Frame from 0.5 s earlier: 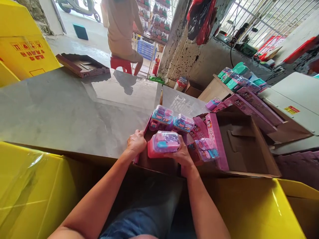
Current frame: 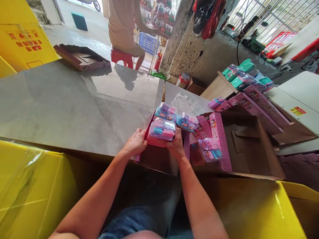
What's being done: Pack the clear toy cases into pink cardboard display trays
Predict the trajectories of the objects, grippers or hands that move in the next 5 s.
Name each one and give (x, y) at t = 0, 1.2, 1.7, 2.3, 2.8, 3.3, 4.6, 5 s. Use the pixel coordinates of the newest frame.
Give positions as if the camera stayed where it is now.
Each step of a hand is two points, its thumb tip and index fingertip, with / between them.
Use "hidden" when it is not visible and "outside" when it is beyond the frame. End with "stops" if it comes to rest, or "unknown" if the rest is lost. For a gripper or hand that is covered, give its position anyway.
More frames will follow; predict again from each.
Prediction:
clear toy case with pink base: (207, 151) (211, 156) (217, 161) (205, 142) (193, 138) (192, 140) (187, 138) (189, 138)
left hand: (144, 141)/(148, 137) (210, 175)/(203, 146) (222, 173)/(205, 141) (208, 146)/(208, 127) (183, 138)/(181, 134) (180, 138)/(179, 135) (172, 133)/(177, 130) (177, 136)/(188, 131)
right hand: (160, 137)/(169, 126) (221, 160)/(218, 154) (227, 176)/(238, 164) (200, 155)/(200, 143) (193, 149)/(197, 136) (196, 146)/(203, 130) (168, 149)/(165, 144) (178, 158)/(173, 152)

